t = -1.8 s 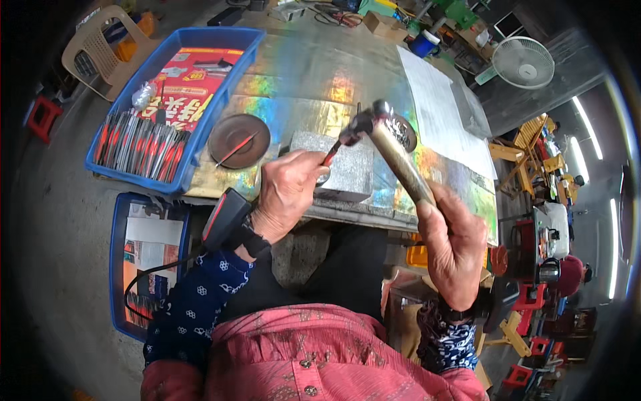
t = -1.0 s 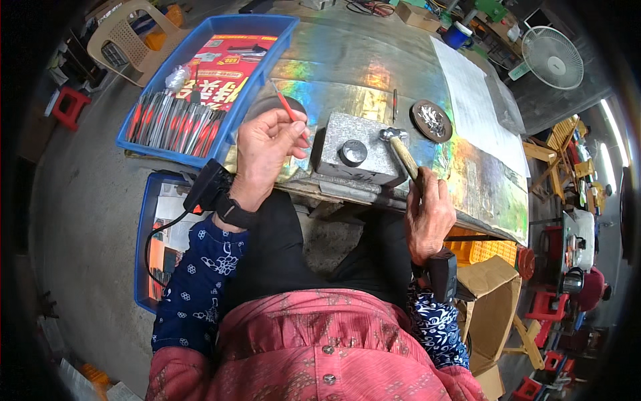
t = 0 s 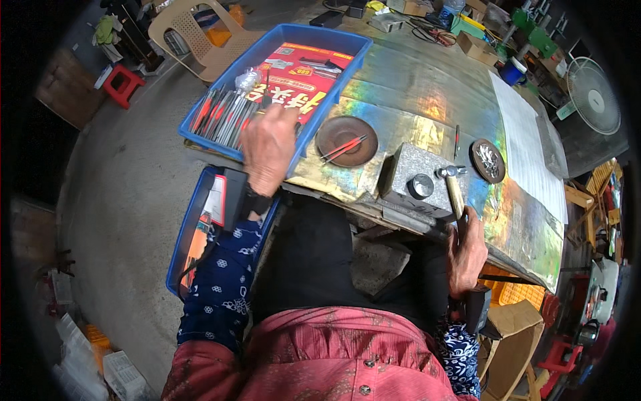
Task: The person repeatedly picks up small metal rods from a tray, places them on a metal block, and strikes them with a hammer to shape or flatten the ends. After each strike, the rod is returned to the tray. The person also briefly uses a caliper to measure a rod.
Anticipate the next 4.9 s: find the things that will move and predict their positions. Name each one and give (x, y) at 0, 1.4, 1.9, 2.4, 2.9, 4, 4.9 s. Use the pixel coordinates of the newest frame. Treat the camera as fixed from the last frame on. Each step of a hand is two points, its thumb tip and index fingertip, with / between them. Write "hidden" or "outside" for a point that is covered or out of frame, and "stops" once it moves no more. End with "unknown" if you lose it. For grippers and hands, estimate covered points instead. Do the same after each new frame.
red and steel rod: hidden hidden (279, 95) (397, 159) (396, 162) (409, 191) (404, 187)
left hand: (289, 120)/(293, 117) (232, 109)/(225, 104) (279, 99)/(280, 94) (403, 155)/(404, 147) (398, 173)/(399, 166) (408, 194)/(418, 188) (411, 200)/(418, 193)
right hand: (455, 227)/(469, 206) (488, 223)/(491, 222) (485, 218)/(488, 220) (492, 217)/(495, 218) (485, 216)/(485, 210) (438, 230)/(436, 230) (429, 229)/(429, 228)

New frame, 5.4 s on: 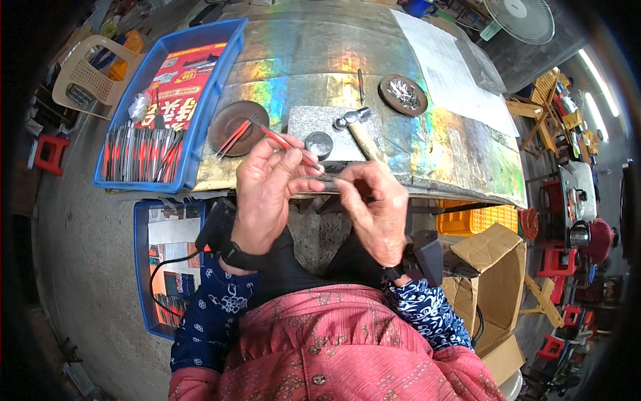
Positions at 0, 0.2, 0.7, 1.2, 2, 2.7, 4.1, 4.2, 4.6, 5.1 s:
ball-peen hammer with wooden handle: (364, 140) (364, 142) (364, 142) (367, 140) (499, 93) (388, 120) (372, 146) stops
red and steel rod: (285, 146) (281, 121) (296, 118) (324, 130) (330, 128) (330, 129) (243, 131) (242, 138) stops
left hand: (294, 150)/(300, 142) (296, 130)/(299, 122) (308, 130)/(311, 125) (322, 142)/(321, 132) (324, 140)/(324, 130) (323, 140)/(323, 130) (237, 143)/(240, 134) (221, 140)/(225, 131) (166, 154)/(163, 150) (154, 155)/(152, 151)
right hand: (342, 184)/(347, 179) (372, 173)/(379, 163) (376, 177)/(386, 153) (385, 174)/(390, 148) (487, 192)/(497, 146) (422, 167)/(421, 143) (383, 177)/(391, 147) (384, 177)/(392, 148) (383, 178)/(392, 148) (405, 164)/(410, 155)

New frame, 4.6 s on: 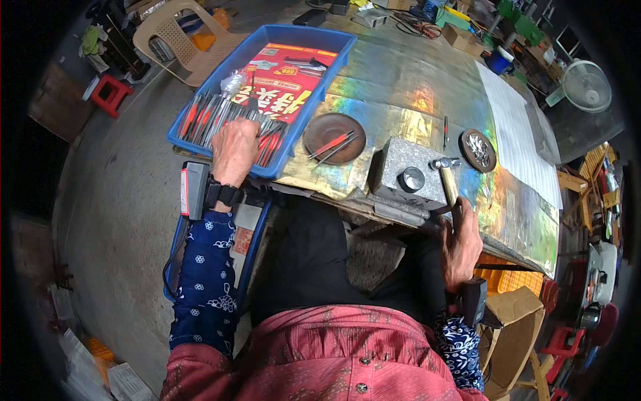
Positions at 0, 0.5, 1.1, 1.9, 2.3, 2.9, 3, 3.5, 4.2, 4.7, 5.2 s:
red and steel rod: hidden hidden (313, 126) (372, 144) (381, 146) (387, 155) (385, 156) (397, 172) (397, 182) (393, 186) (391, 162)
left hand: (252, 137)/(250, 132) (240, 133)/(239, 129) (314, 130)/(318, 121) (377, 153)/(378, 146) (387, 155)/(386, 148) (386, 167)/(388, 159) (385, 166)/(387, 158) (403, 178)/(406, 172) (403, 189)/(405, 181) (402, 196)/(406, 189) (400, 169)/(402, 163)
right hand: (448, 221)/(463, 197) (469, 213)/(474, 207) (480, 209)/(482, 201) (483, 203)/(485, 201) (479, 201)/(483, 201) (480, 203)/(481, 204) (478, 203)/(481, 203) (448, 222)/(448, 214) (424, 227)/(431, 221) (422, 228)/(429, 225) (426, 209)/(434, 204)

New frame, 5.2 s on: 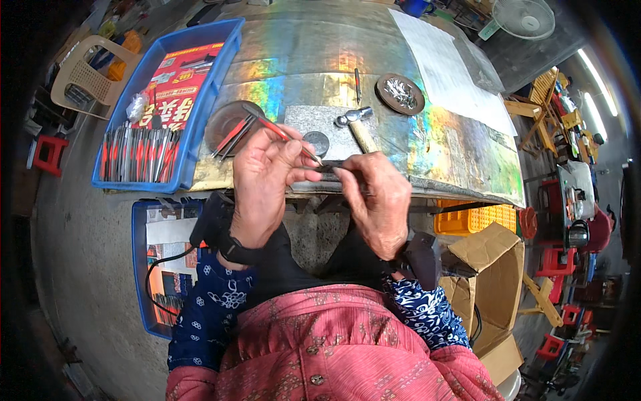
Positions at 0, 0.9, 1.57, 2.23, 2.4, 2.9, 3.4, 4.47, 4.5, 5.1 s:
ball-peen hammer with wooden handle: (363, 138) (364, 140) (403, 125) (385, 118) (400, 103) (388, 115) (383, 135) (367, 145) stops
red and steel rod: (283, 136) (295, 117) (324, 129) (325, 128) (325, 127) (325, 125) (226, 117) (237, 139) stops
left hand: (295, 141)/(298, 133) (306, 129)/(308, 123) (320, 140)/(318, 130) (323, 141)/(318, 130) unknown
right hand: (340, 174)/(347, 167) (377, 182)/(384, 149) (423, 172)/(436, 143) (412, 171)/(412, 137) (437, 176)/(439, 137) (419, 169)/(421, 140) (402, 171)/(407, 145) (381, 176)/(390, 147) (382, 176)/(391, 147) (377, 176)/(387, 154)

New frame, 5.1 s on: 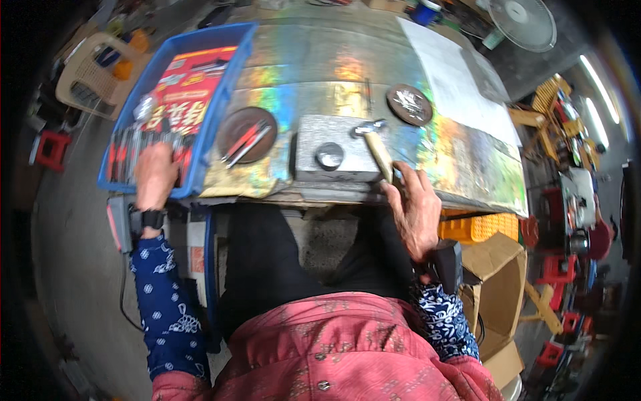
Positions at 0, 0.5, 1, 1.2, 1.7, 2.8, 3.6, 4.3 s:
red and steel rod: hidden (162, 133) (230, 126) (254, 123) (300, 128) (308, 162) (307, 167) (304, 124)
left hand: (172, 161)/(166, 158) (163, 144)/(159, 140) (236, 131)/(238, 121) (261, 132)/(263, 122) (307, 138)/(307, 127) (315, 171)/(326, 161) (318, 176)/(325, 164) (316, 137)/(319, 130)
right hand: (388, 186)/(398, 165) (431, 164)/(432, 158) (423, 153)/(424, 150) (423, 153)/(424, 151) (428, 154)/(433, 151) (357, 194)/(357, 191) (351, 197)/(358, 195) (387, 189)/(398, 165)

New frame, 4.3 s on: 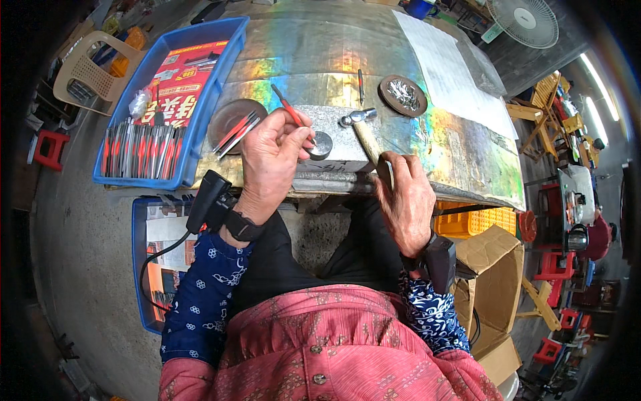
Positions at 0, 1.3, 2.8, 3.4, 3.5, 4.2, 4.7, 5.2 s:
ball-peen hammer with wooden handle: (368, 143) (385, 130) (394, 118) (377, 133) (373, 135) (364, 140) stops
red and steel rod: (293, 114) (324, 128) (331, 127) (230, 127) (236, 134) (238, 128) (238, 137) (238, 137)
left hand: (306, 127)/(309, 120) (322, 139)/(321, 132) (323, 140)/(323, 131) (227, 140)/(228, 127) (225, 144)/(228, 137) (231, 144)/(233, 138) (177, 141)/(177, 123) (175, 140)/(175, 122)
right hand: (379, 179)/(389, 155) (399, 166)/(405, 144) (429, 172)/(430, 144) (397, 164)/(402, 141) (393, 171)/(395, 143) (379, 177)/(386, 143) (379, 175)/(388, 145) (378, 172)/(390, 149)

